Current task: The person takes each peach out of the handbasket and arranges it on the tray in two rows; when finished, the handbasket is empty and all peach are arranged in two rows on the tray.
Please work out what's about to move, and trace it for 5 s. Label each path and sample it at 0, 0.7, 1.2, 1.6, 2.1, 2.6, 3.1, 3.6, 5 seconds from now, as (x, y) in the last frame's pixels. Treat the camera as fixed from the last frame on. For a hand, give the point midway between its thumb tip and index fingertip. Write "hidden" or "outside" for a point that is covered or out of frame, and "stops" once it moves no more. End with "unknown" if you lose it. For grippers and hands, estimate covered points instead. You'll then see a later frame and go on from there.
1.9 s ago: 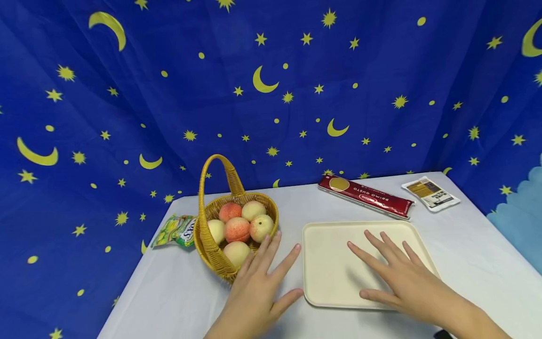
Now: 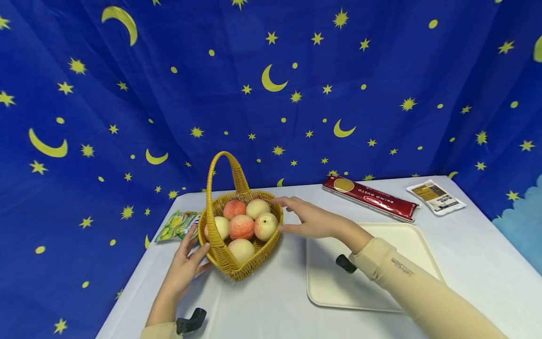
red and yellow peach: (266, 226) (266, 226) (266, 227) (270, 228) (269, 229) (270, 227) (269, 222) (268, 218) (314, 222)
right hand: (273, 214) (255, 215) (254, 220) (254, 220) (258, 229) (259, 226) (259, 219) (260, 213) (308, 218)

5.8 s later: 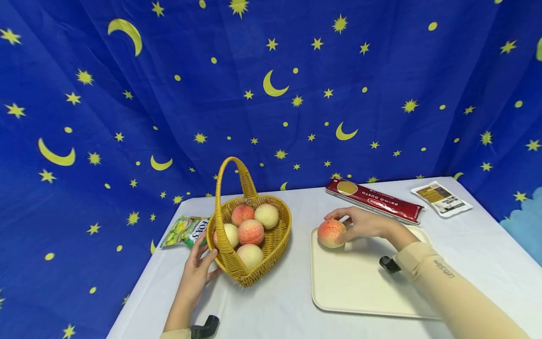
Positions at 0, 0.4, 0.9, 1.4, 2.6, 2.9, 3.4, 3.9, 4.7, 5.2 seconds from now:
right hand: (329, 232) (325, 232) (323, 231) (325, 232) (317, 216) (295, 207) (262, 203) (247, 210) (242, 226) (243, 230)

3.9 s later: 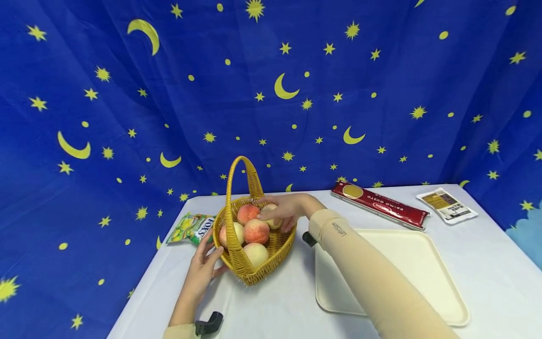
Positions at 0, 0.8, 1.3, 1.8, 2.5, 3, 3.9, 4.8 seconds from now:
pinkish-red peach: (257, 232) (256, 231) (256, 231) (258, 229) (266, 218) (285, 209) (353, 214) (377, 234)
right hand: (255, 210) (249, 225) (250, 229) (253, 226) (261, 215) (281, 206) (350, 214) (371, 232)

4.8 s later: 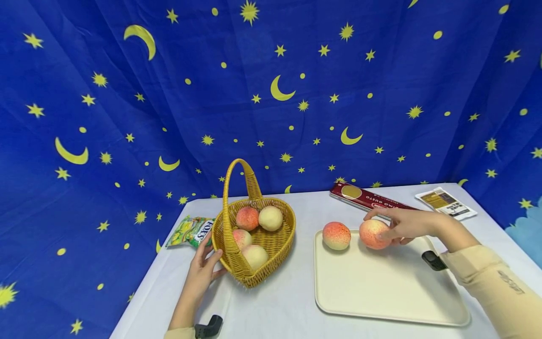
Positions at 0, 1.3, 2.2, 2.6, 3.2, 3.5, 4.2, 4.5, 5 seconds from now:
right hand: (369, 232) (365, 233) (373, 234) (369, 235) (378, 234) (366, 208) (275, 194) (264, 196) (260, 198)

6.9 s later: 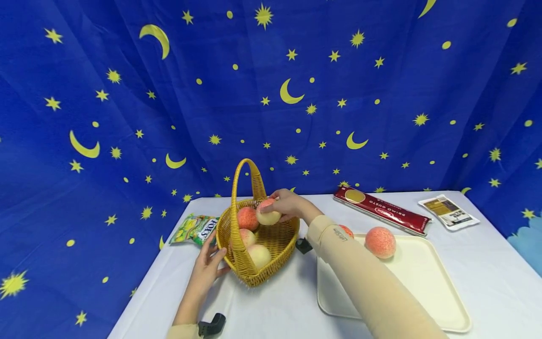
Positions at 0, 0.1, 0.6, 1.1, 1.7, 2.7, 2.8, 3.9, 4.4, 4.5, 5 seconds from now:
red and yellow peach: (268, 212) (270, 209) (289, 198) (332, 194) (387, 205) (426, 236) (426, 238) (424, 242) stops
right hand: (263, 205) (264, 204) (285, 194) (328, 192) (386, 202) (424, 232) (423, 234) (423, 239) (425, 238) (426, 236) (414, 211)

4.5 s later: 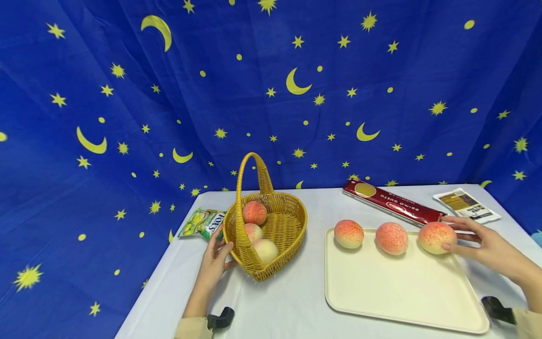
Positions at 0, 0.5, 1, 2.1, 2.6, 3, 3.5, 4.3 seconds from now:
right hand: (441, 233) (429, 207) (384, 194) (291, 203) (263, 202) (258, 206) (250, 207) (247, 207)

